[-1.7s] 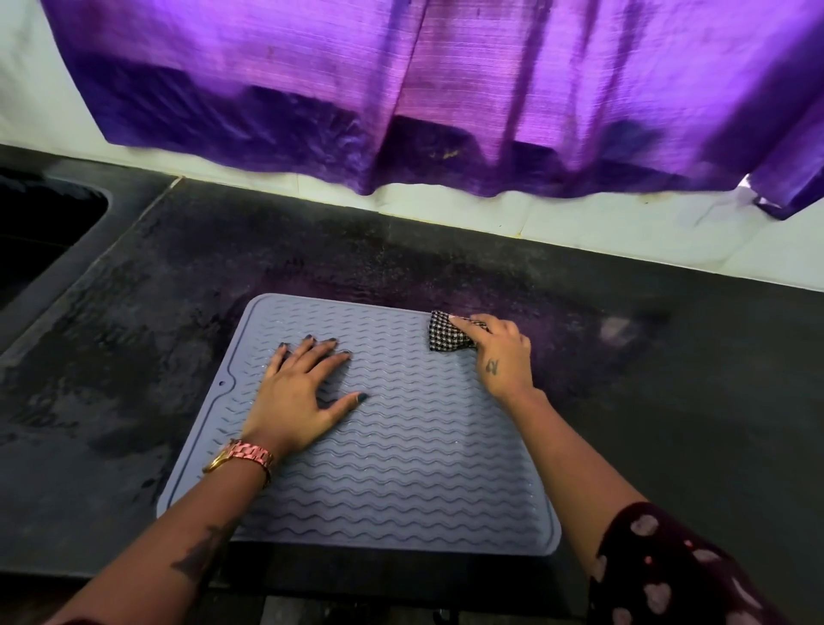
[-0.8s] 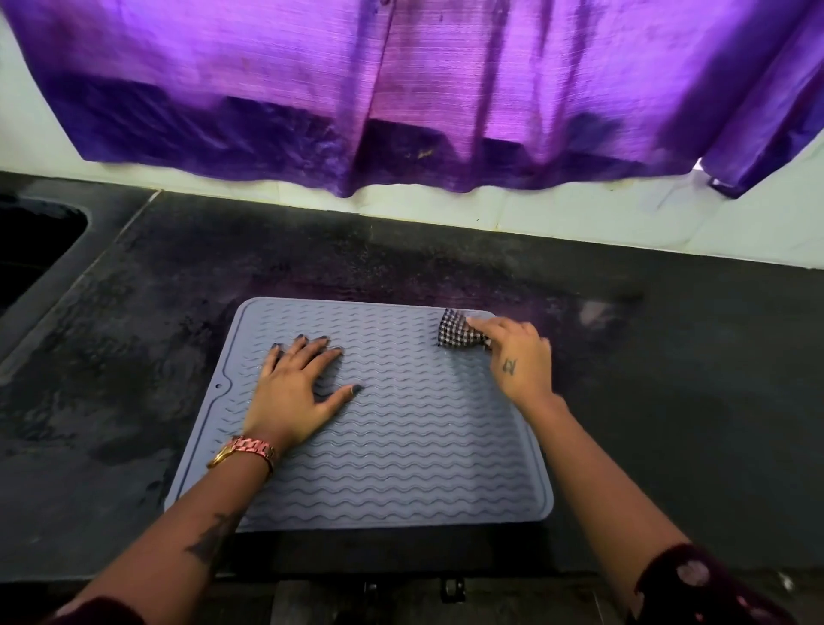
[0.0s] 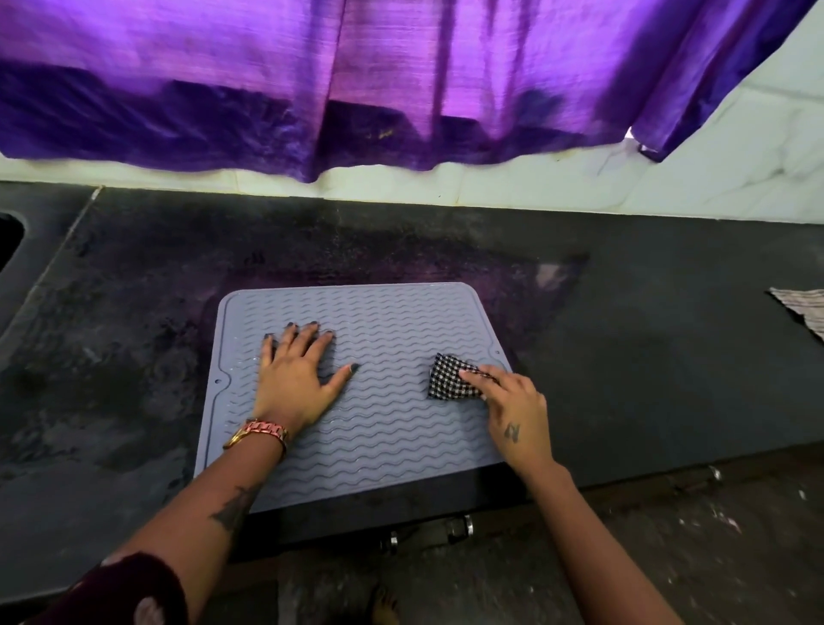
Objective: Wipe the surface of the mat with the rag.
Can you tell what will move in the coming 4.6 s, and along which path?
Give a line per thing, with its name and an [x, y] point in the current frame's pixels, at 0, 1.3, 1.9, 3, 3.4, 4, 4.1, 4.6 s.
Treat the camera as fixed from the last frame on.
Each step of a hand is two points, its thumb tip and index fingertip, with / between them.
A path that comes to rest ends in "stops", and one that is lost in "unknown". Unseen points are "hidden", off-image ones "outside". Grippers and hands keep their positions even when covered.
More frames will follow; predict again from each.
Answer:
black and white checkered rag: [455, 379] [402, 449] [265, 493] [232, 390] [244, 348] [245, 327] [248, 298] [267, 296]
left hand: [352, 362]/[328, 328] [346, 368]/[329, 334] [196, 390]/[175, 366] [189, 389]/[169, 357] [200, 389]/[172, 359] stops
right hand: [490, 400]/[463, 372] [431, 465]/[413, 441] [308, 486]/[280, 471] [271, 386]/[243, 371] [276, 343]/[249, 329] [274, 322]/[251, 310] [280, 295]/[258, 280] [300, 296]/[270, 271]

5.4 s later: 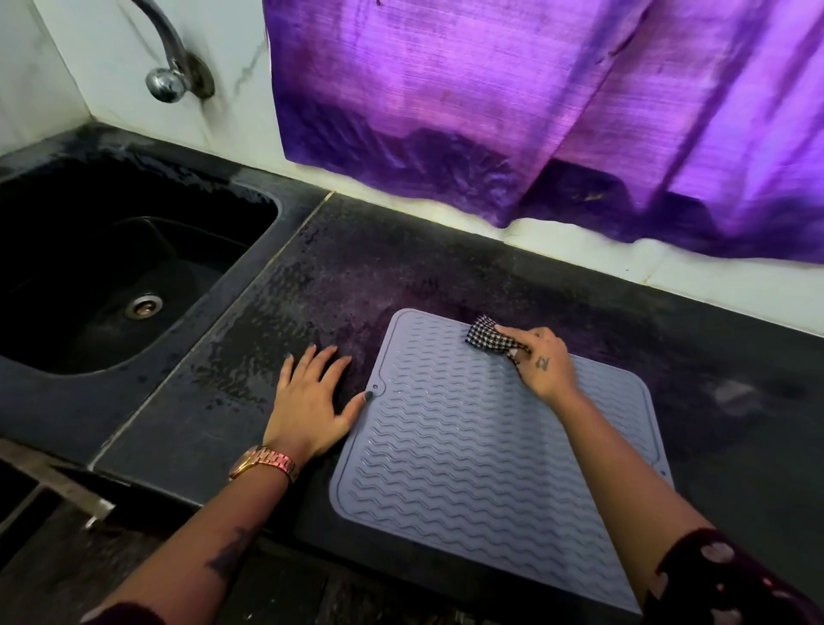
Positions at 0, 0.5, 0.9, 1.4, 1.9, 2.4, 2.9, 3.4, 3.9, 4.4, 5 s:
black and white checkered rag: [491, 336] [478, 368] [466, 399] [455, 455] [450, 505] [493, 569] [528, 498] [528, 433] [530, 380] [540, 357] [580, 365]
right hand: [517, 348]/[500, 324] [507, 380]/[484, 356] [493, 414]/[473, 389] [487, 469]/[461, 441] [485, 517]/[456, 489] [538, 590]/[502, 555] [568, 519]/[541, 488] [568, 450]/[544, 420] [567, 395]/[541, 370] [575, 368]/[550, 347] [609, 384]/[590, 361]

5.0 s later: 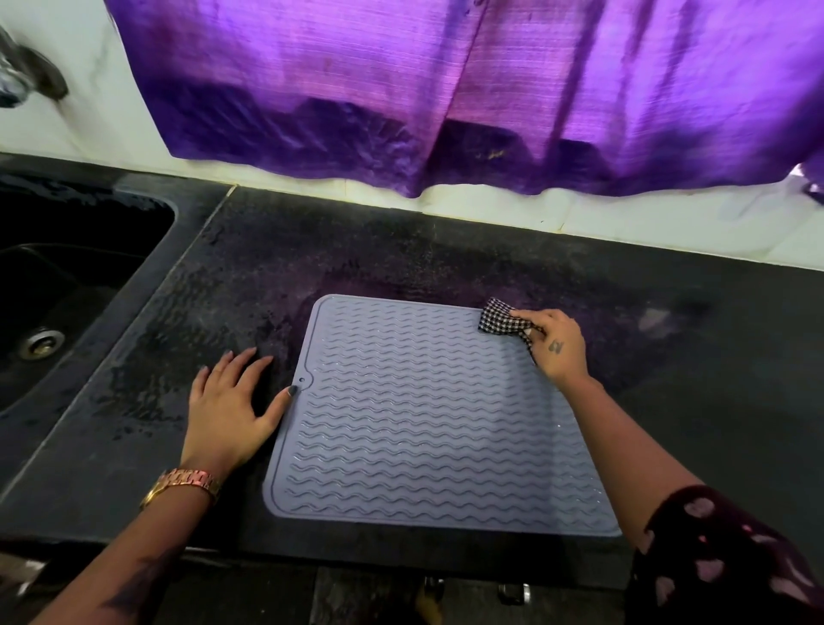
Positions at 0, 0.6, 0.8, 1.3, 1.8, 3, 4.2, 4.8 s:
black and white checkered rag: [505, 320] [495, 360] [494, 390] [493, 423] [500, 492] [527, 413] [537, 315] [552, 368]
right hand: [532, 333]/[512, 314] [533, 379]/[508, 355] [531, 406]/[509, 383] [536, 447]/[508, 418] [548, 517]/[515, 484] [574, 434]/[545, 403] [562, 331]/[553, 312] [584, 396]/[573, 369]

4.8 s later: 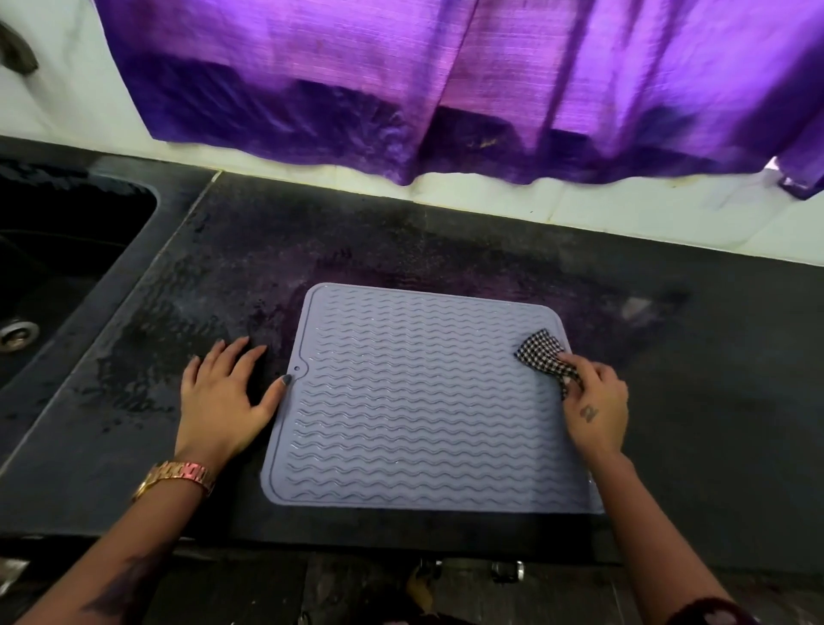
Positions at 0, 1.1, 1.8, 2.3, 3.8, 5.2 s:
black and white checkered rag: [545, 354] [554, 446] [439, 408] [418, 390] [378, 304] [334, 373]
right hand: [575, 382]/[565, 356] [566, 463]/[564, 439] [438, 413]/[434, 405] [403, 404]/[444, 360] [380, 294]/[390, 278] [333, 354]/[346, 329]

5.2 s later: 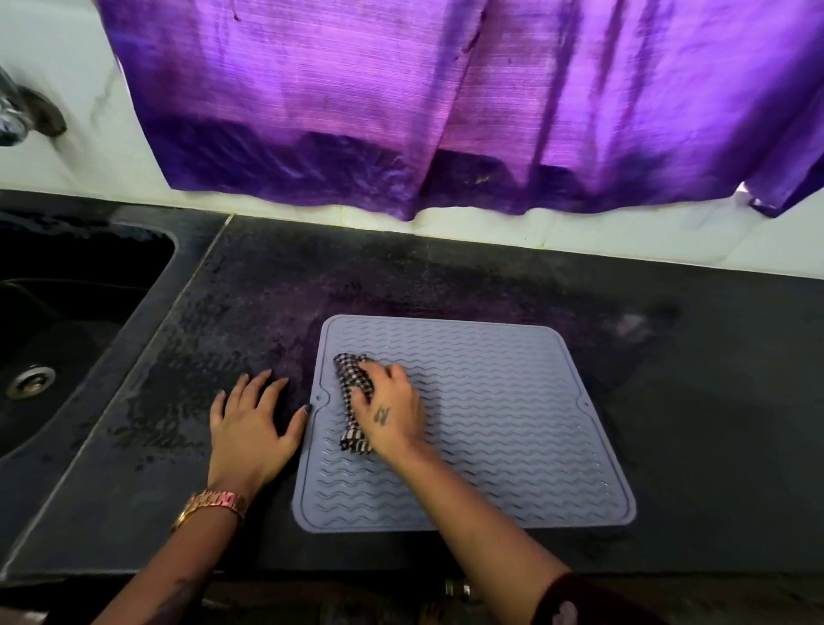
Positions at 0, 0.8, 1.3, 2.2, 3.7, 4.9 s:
black and white checkered rag: [355, 401] [599, 408] [326, 467] [577, 469] [559, 341] [369, 332]
right hand: [355, 382]/[364, 357] [599, 396]/[613, 382] [321, 446]/[333, 414] [573, 457]/[582, 433] [557, 334]/[568, 319] [357, 329]/[362, 303]

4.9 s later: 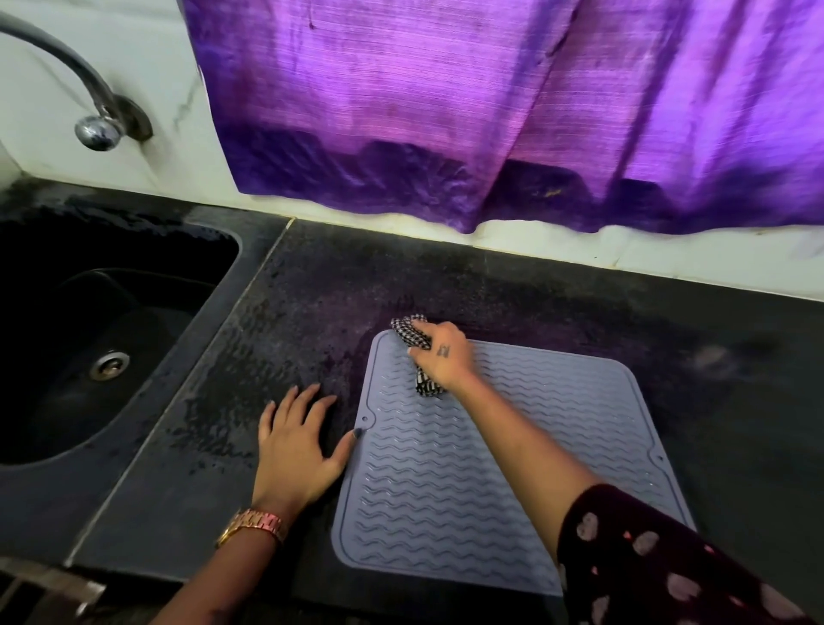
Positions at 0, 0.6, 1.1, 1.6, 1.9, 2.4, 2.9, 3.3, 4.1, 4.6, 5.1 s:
black and white checkered rag: [420, 350] [374, 401] [367, 514] [443, 577] [476, 384] [441, 347] [444, 413] [447, 508] [502, 382] [510, 355] [519, 431]
left hand: [355, 430]/[333, 397] [338, 418]/[329, 390] [345, 427]/[332, 396] [352, 437]/[331, 396] stops
right hand: [408, 347]/[414, 319] [393, 416]/[363, 388] [394, 527]/[350, 501] [477, 576]/[427, 557] [485, 402]/[469, 359] [465, 358]/[444, 329] [474, 417]/[443, 386] [488, 527]/[447, 489] [527, 396]/[504, 365] [543, 362]/[515, 339] [563, 441]/[524, 407]

